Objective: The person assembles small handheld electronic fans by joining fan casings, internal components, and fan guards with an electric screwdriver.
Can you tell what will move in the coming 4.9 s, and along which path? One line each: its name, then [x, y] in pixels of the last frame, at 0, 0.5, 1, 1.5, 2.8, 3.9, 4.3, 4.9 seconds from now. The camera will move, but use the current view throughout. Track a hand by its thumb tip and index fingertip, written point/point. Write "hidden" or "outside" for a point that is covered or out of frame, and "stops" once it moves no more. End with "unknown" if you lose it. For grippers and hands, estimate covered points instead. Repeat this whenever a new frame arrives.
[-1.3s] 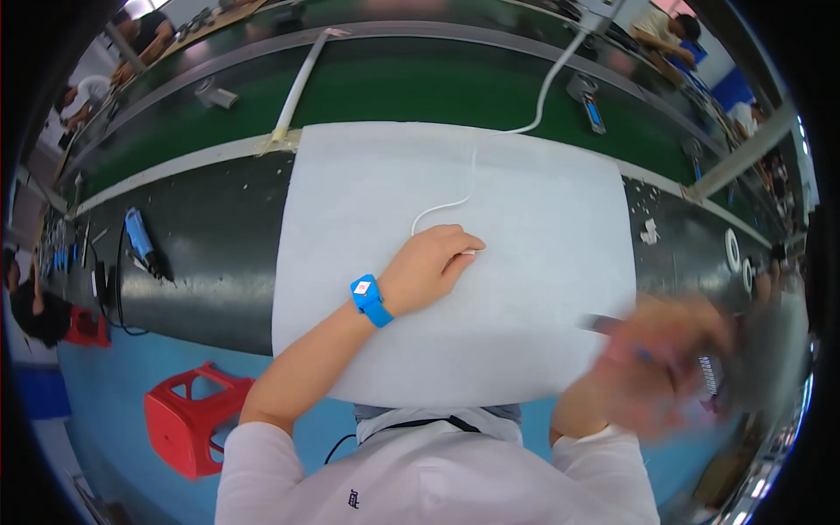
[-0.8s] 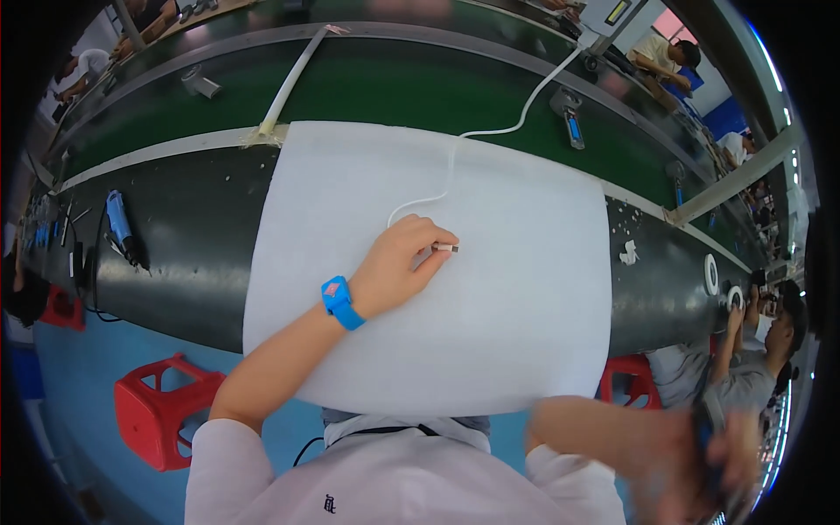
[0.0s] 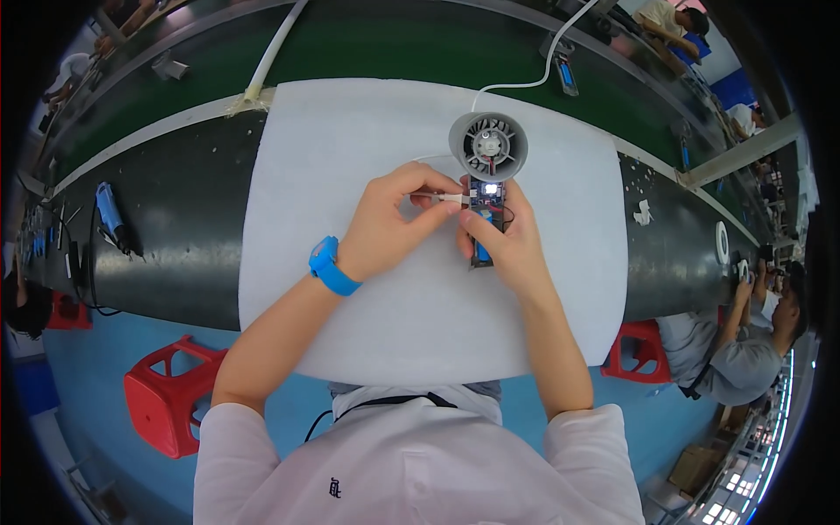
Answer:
white USB charging cable: [474, 105] [472, 108] [484, 89] [463, 85] [448, 164] [435, 108] stops
gray handheld fan with blue battery: [488, 180] [483, 186] [487, 174] [231, 39] [197, 37] stops
gray handheld fan with blue battery: [562, 63] [562, 63] [562, 63] [562, 63] [462, 12] [534, 129] [753, 300] [741, 395]
left hand: [448, 211]/[452, 195] [447, 209]/[453, 196] [440, 201]/[450, 185] [442, 201]/[446, 178] [442, 212]/[453, 192] [433, 182]/[427, 179] [436, 185]/[437, 185] [439, 169]/[443, 160]
right hand: [463, 216]/[464, 180] [462, 222]/[466, 177] [524, 187]/[467, 188] [285, 53]/[289, 71] [465, 54]/[471, 45] [536, 140]/[505, 138] [756, 393]/[801, 329] [761, 389]/[777, 340]

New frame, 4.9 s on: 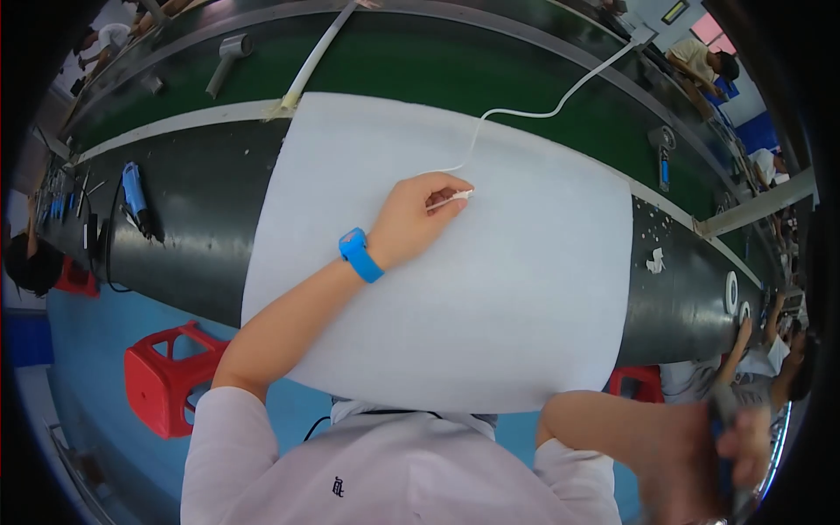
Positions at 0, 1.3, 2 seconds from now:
white USB charging cable: [474, 138] [520, 121] [533, 116]
gray handheld fan with blue battery: [724, 446] [510, 191] [506, 183]
right hand: [739, 446]/[764, 400] [483, 223]/[492, 188] [533, 200]/[486, 192]

